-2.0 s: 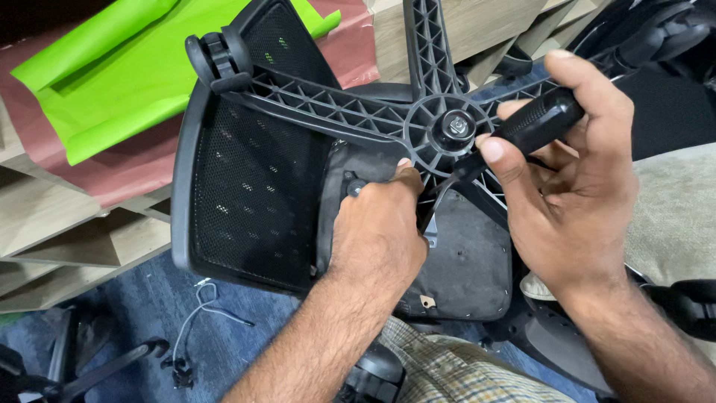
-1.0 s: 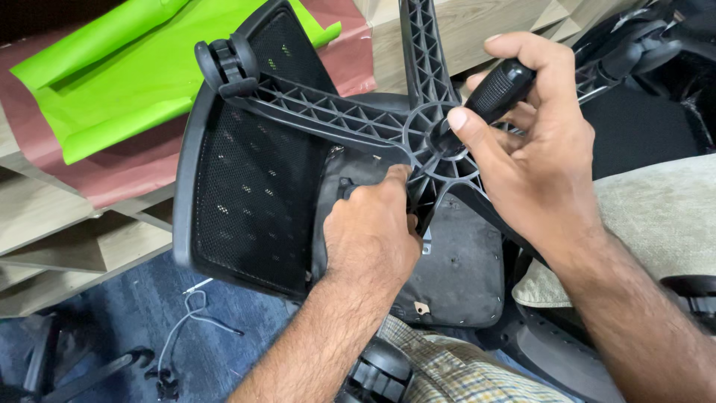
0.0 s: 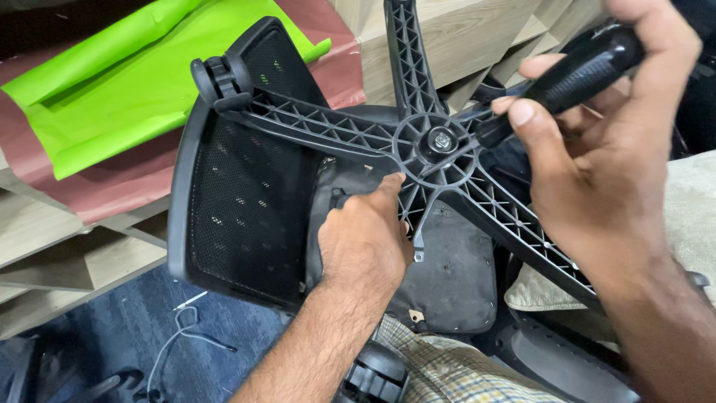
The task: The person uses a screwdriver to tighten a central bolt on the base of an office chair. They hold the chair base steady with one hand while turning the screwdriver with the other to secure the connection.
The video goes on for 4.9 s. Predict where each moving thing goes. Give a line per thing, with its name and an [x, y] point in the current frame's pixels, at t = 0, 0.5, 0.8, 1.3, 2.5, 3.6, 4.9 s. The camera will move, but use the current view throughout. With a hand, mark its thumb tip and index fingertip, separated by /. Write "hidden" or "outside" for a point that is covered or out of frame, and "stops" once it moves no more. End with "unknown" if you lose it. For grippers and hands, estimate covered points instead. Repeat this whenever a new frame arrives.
black-handled screwdriver: [537, 98] [538, 124] [496, 137] [494, 132] [568, 141] [445, 204] [427, 208]
five-legged office chair base with casters: [436, 148] [436, 150] [438, 148] [436, 147] [408, 127] [394, 140] [418, 134]
left hand: [405, 231]/[393, 181] [403, 232]/[406, 184] [404, 232]/[407, 189] [405, 231]/[406, 189] [292, 205]/[234, 169] [303, 324]/[268, 253] [381, 292]/[345, 301]
right hand: [522, 109]/[607, 33] [523, 131]/[598, 55] [485, 154]/[531, 72] [475, 148]/[517, 52] [593, 97]/[613, 72] [434, 196]/[460, 152] [430, 212]/[444, 149]

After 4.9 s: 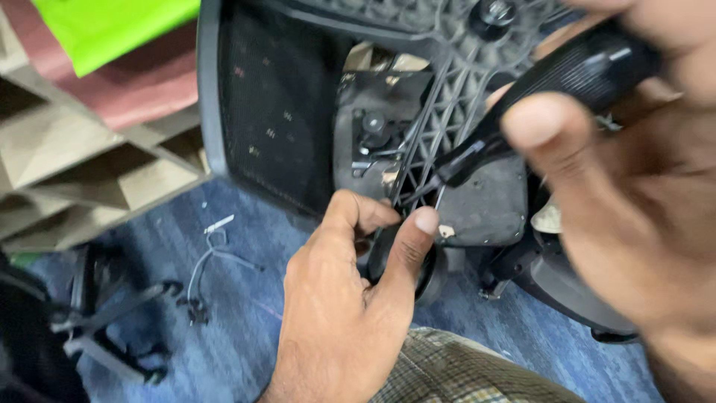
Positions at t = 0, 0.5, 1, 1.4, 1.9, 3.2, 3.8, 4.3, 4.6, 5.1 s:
black-handled screwdriver: [520, 118] [491, 142] [459, 155] [445, 147] [440, 163] [459, 175] [447, 178] [450, 181] [431, 182] [440, 174]
five-legged office chair base with casters: [487, 28] [482, 36] [460, 18] [463, 29] [461, 27] [472, 26] [472, 29] [474, 26] [472, 27] [468, 34]
left hand: [430, 223]/[384, 232] [435, 208]/[453, 154] [412, 212]/[442, 170] [411, 203]/[435, 162] [409, 208]/[443, 149] [413, 234]/[457, 169] [409, 239]/[440, 170] [404, 241]/[447, 182] [415, 231]/[402, 193] [402, 223]/[407, 201]
right hand: [527, 122]/[560, 29] [455, 147]/[518, 54] [432, 171]/[498, 81] [423, 181]/[493, 80] [422, 201]/[483, 106] [441, 215]/[505, 110] [424, 223]/[475, 123] [412, 212]/[478, 118] [399, 211]/[455, 128] [403, 204]/[476, 107]

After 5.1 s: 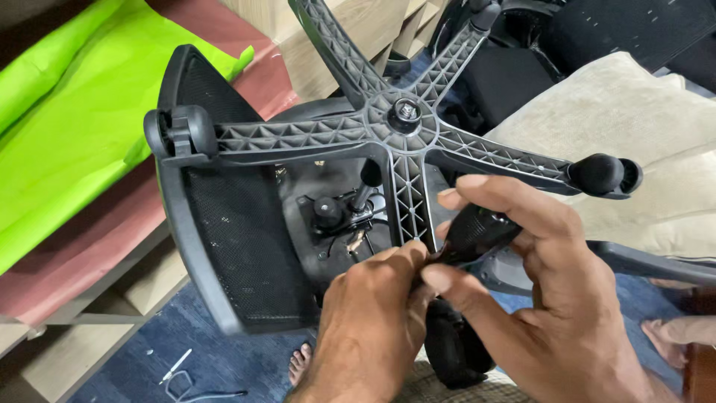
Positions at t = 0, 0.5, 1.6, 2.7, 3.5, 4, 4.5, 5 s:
black-handled screwdriver: [468, 241] [474, 230] [501, 229] [561, 202] [532, 223] [521, 222] [559, 214] [543, 222]
five-legged office chair base with casters: [403, 120] [405, 124] [433, 133] [429, 127] [422, 126] [417, 124] stops
left hand: [430, 286]/[424, 265] [427, 290]/[430, 272] [450, 295]/[442, 281] [440, 304]/[457, 279] [457, 299]/[455, 285] [444, 298]/[440, 283] [437, 295]/[427, 287] [435, 289]/[436, 289]
right hand: [444, 274]/[475, 186] [453, 256]/[490, 174] [485, 258]/[517, 155] [537, 226]/[641, 107] [513, 248]/[588, 146] [504, 252]/[560, 150] [538, 245]/[631, 132] [520, 251]/[589, 143]

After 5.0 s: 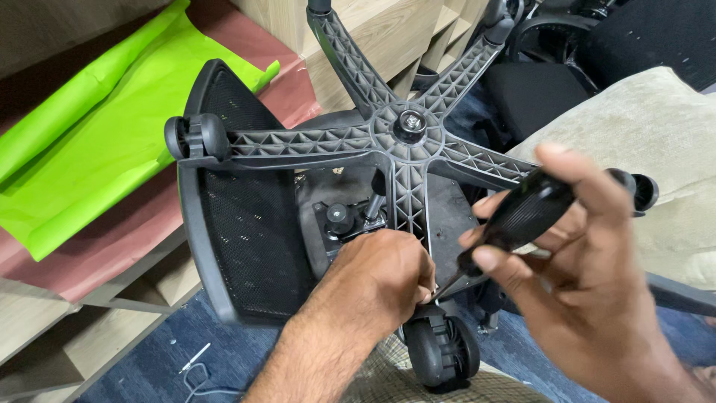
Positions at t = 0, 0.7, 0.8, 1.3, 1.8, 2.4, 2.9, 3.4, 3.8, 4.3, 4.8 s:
black-handled screwdriver: [506, 229] [497, 223] [497, 225] [521, 223] [507, 229] [501, 249] [484, 250] [517, 229] [521, 212] [525, 193] [500, 203]
five-legged office chair base with casters: [407, 131] [412, 137] [415, 138] [433, 136] [430, 152] [403, 151] [403, 154] [432, 141] [445, 138] [445, 138] [454, 144]
left hand: [420, 292]/[421, 293] [417, 302]/[437, 282] [406, 313]/[439, 280] [409, 361]/[442, 272] [535, 349]/[436, 282] [461, 323]/[422, 268] [464, 324]/[435, 312] [471, 292]/[449, 285] [491, 298]/[446, 265] [482, 303]/[452, 265] [474, 300]/[449, 262]
right hand: [489, 258]/[544, 155] [492, 235]/[515, 148] [501, 242]/[535, 140] [521, 240]/[559, 143] [504, 239]/[555, 141] [491, 263]/[565, 168] [482, 262]/[534, 171] [511, 241]/[527, 153] [508, 227]/[536, 124] [507, 206]/[554, 104] [488, 219]/[524, 120]

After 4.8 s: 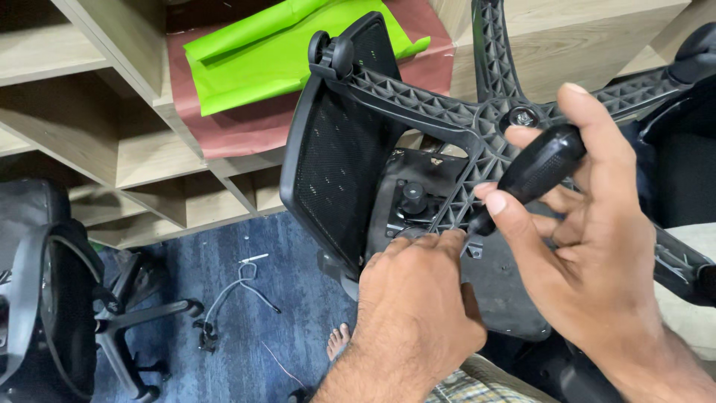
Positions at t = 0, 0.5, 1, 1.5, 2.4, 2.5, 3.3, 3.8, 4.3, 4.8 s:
black-handled screwdriver: [517, 185] [518, 165] [521, 185] [512, 193] [535, 206] [535, 227] [519, 215] [499, 208] [436, 185] [481, 210]
five-legged office chair base with casters: [515, 129] [507, 127] [503, 125] [496, 124] [504, 125] [502, 123] [475, 118] [466, 113] [459, 108] [468, 112]
left hand: [457, 290]/[455, 246] [458, 288]/[452, 248] [457, 289]/[449, 242] [453, 293]/[445, 231] [473, 293]/[451, 232] [469, 300]/[449, 236] [456, 306]/[436, 254] [450, 299]/[428, 266] [439, 291]/[434, 246] [437, 293]/[434, 250]
right hand: [500, 201]/[578, 98] [508, 173]/[542, 94] [527, 186]/[574, 103] [509, 201]/[557, 130] [533, 200]/[576, 138] [524, 209]/[562, 164] [537, 203]/[562, 180] [609, 110]/[544, 169] [449, 155]/[457, 152] [497, 176]/[538, 135]

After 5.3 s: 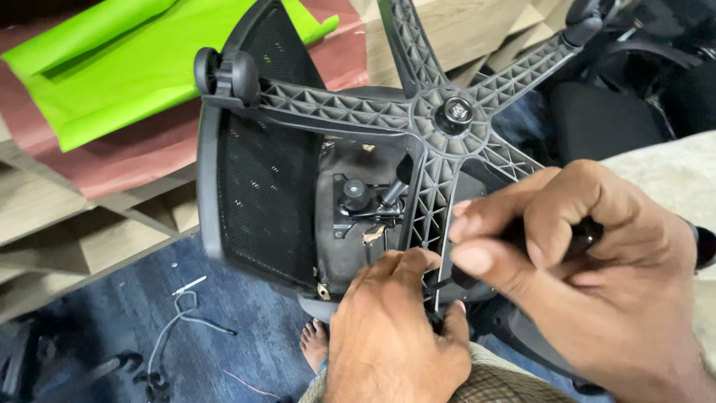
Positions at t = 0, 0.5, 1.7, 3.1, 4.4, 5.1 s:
black-handled screwdriver: [520, 241] [554, 215] [506, 212] [454, 226] [449, 227] [496, 201]
five-legged office chair base with casters: [450, 121] [465, 125] [449, 112] [430, 113] [446, 109] [470, 107]
left hand: [452, 309]/[427, 259] [446, 283]/[409, 255] [471, 321]/[411, 275] [425, 324]/[391, 258] [429, 272]/[439, 216] [460, 255]/[457, 207]
right hand: [484, 233]/[531, 236] [571, 194]/[585, 148] [482, 225]/[523, 162] [422, 227]/[441, 197] [425, 250]/[443, 182] [460, 233]/[506, 129]

